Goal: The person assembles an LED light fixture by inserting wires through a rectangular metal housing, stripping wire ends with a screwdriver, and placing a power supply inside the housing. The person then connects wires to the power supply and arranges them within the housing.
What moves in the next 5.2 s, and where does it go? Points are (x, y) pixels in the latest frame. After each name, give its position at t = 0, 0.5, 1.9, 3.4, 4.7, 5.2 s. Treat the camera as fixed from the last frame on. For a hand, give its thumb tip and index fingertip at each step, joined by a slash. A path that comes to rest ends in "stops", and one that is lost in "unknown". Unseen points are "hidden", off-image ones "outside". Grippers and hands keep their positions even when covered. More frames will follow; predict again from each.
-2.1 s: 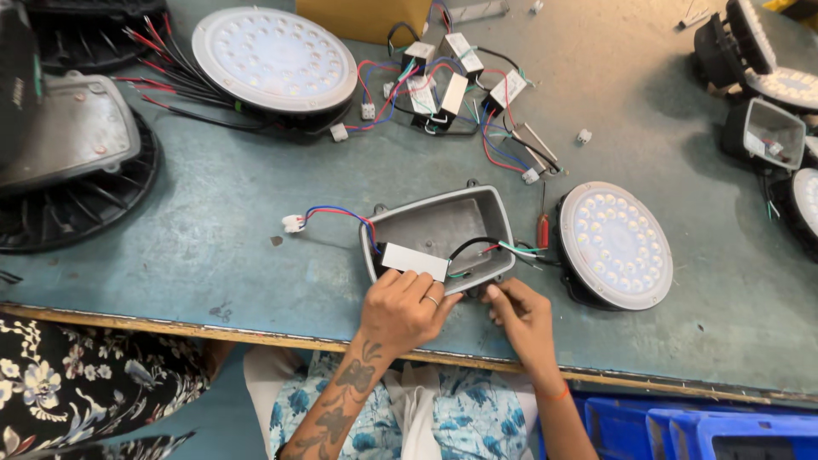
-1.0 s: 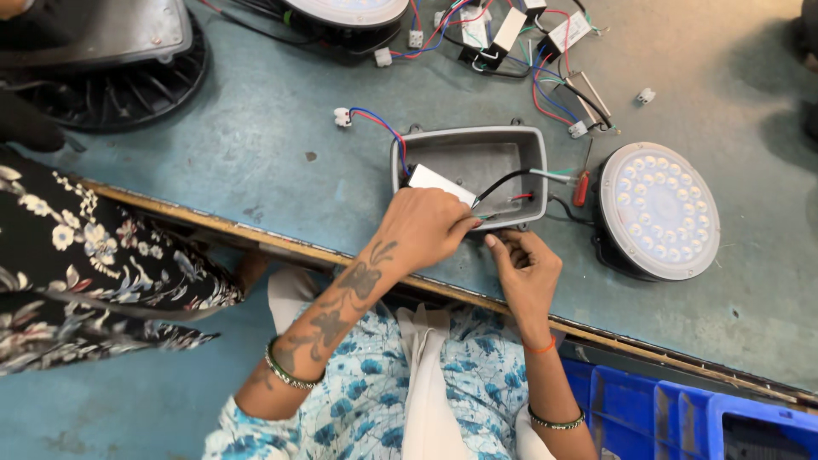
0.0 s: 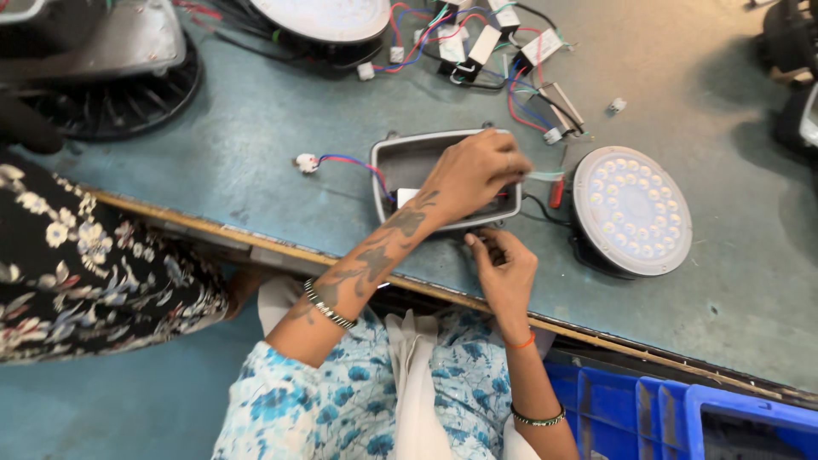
white power supply with wires: (419, 201) hidden (416, 201) (416, 200) (434, 201) (436, 205)
left hand: (517, 180)/(527, 162) (476, 215)/(485, 205) (485, 217)/(482, 208) (480, 198)/(484, 191) (434, 180)/(444, 175) (503, 183)/(514, 147)
right hand: (472, 237)/(480, 235) (510, 245)/(527, 236) (502, 228)/(502, 218) (495, 235)/(503, 214) (492, 223)/(487, 212) (493, 186)/(488, 168)

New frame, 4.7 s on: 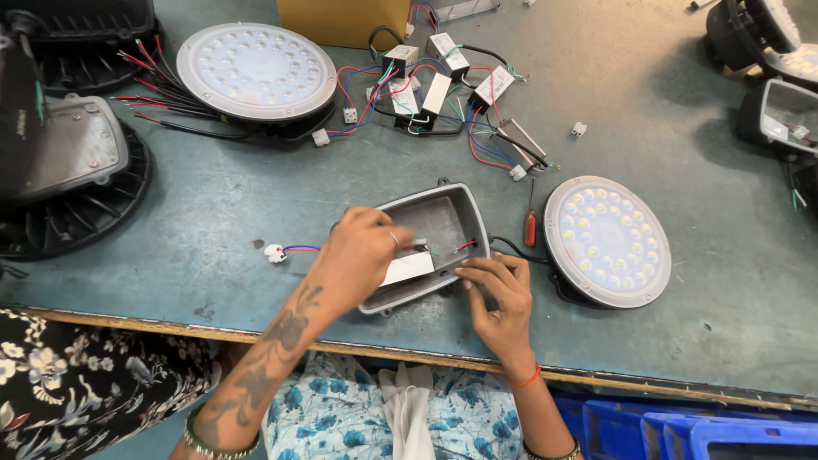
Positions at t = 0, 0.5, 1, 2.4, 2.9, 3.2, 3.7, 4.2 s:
white power supply with wires: (404, 268) (407, 270) (409, 272) (405, 269) (403, 258) (402, 251) stops
left hand: (400, 247)/(410, 240) (468, 249)/(473, 213) (416, 287)/(416, 241) (410, 318)/(405, 257) (422, 256)/(398, 241) (418, 243)/(406, 223) (413, 263)/(415, 251) (411, 276)/(414, 257)
right hand: (467, 281)/(459, 272) (463, 241)/(456, 224) (475, 228)/(480, 235) (487, 235)/(490, 235) (486, 234)/(490, 228) (469, 257)/(462, 245) (448, 271)/(434, 261) (451, 266)/(436, 258)

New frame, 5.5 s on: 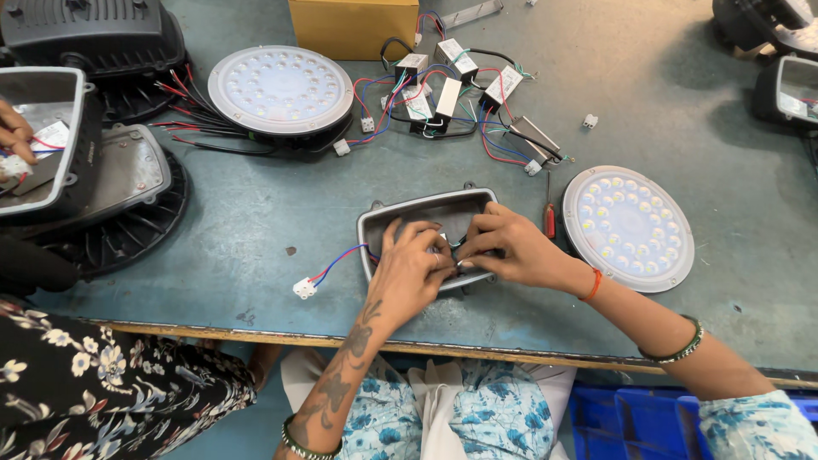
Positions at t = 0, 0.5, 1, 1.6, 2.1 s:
left hand: (449, 276)/(450, 271) (445, 274)/(449, 267) (441, 270)/(444, 267) (435, 261)/(429, 246) (431, 251)/(426, 243)
right hand: (472, 266)/(461, 261) (469, 265)/(454, 266) (468, 261)/(460, 262) (477, 270)/(454, 276) (470, 274)/(456, 272)

